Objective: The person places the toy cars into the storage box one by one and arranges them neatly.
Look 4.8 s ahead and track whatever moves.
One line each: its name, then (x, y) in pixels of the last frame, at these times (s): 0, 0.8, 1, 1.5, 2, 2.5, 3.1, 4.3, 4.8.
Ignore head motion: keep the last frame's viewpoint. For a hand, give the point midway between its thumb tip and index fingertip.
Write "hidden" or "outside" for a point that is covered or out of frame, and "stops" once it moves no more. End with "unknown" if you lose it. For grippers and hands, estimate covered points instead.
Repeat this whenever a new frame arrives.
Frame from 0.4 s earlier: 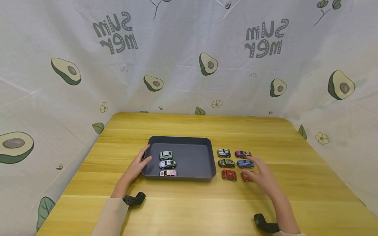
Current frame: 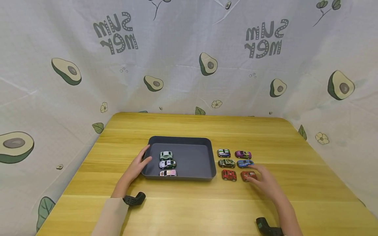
red toy car with white roof markings: (249, 176) (249, 176) (249, 176) (250, 177) (250, 171) (243, 162) (223, 153) (187, 167) (186, 170)
right hand: (255, 173) (256, 177) (257, 178) (256, 178) (256, 172) (249, 163) (229, 154) (191, 170) (190, 173)

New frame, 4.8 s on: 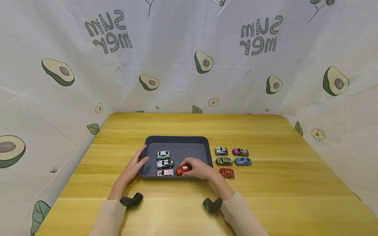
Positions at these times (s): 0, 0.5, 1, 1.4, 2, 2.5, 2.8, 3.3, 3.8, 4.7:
blue toy car: (243, 161) (243, 161) (243, 161) (243, 161) (243, 161) (243, 161) (242, 162) (244, 163) (243, 161) (223, 152)
right hand: (188, 173) (186, 172) (195, 160) (211, 157) (243, 157) (248, 159) (249, 161) (251, 162) (249, 162) (230, 153)

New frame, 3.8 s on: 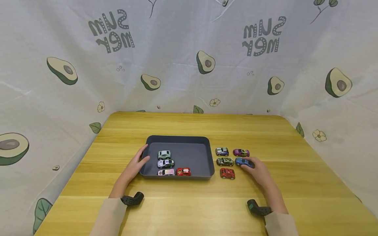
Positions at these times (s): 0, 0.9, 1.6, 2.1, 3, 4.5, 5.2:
blue toy car: (245, 162) (224, 152) (198, 153) (186, 160) stops
right hand: (250, 162) (231, 153) (203, 154) (191, 162) (190, 163) (244, 151) (251, 152)

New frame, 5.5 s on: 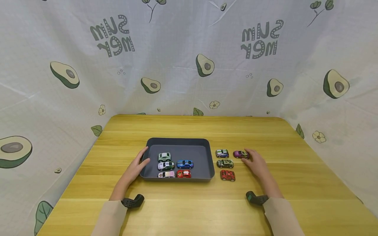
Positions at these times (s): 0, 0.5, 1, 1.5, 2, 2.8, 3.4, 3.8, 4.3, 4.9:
purple and yellow toy car: (241, 154) (242, 155) (240, 154) (231, 153) (220, 152) (193, 152) (185, 155) stops
right hand: (252, 154) (252, 156) (250, 156) (241, 155) (228, 154) (201, 154) (192, 155) (191, 156) (196, 154) (208, 157)

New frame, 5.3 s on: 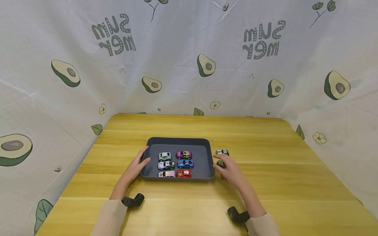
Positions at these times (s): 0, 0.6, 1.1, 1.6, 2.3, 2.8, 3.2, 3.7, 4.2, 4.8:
dark red toy car: (229, 175) (229, 175) (227, 175) (227, 175) (224, 168) (213, 161) (203, 164) (201, 171) stops
right hand: (220, 162) (234, 170) (236, 176) (235, 176) (232, 171) (221, 164) (210, 167) (208, 173) (207, 171) (224, 159)

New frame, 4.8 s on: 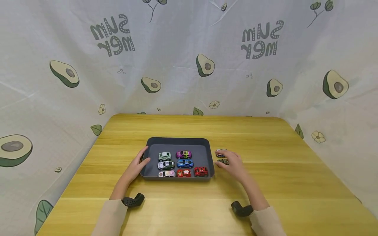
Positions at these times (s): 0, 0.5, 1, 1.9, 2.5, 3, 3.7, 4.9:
green camouflage toy car: (224, 161) (224, 161) (226, 163) (220, 156) (203, 158) (202, 161) stops
right hand: (223, 159) (231, 162) (232, 164) (225, 158) (209, 160) (207, 163) (206, 162) (226, 149)

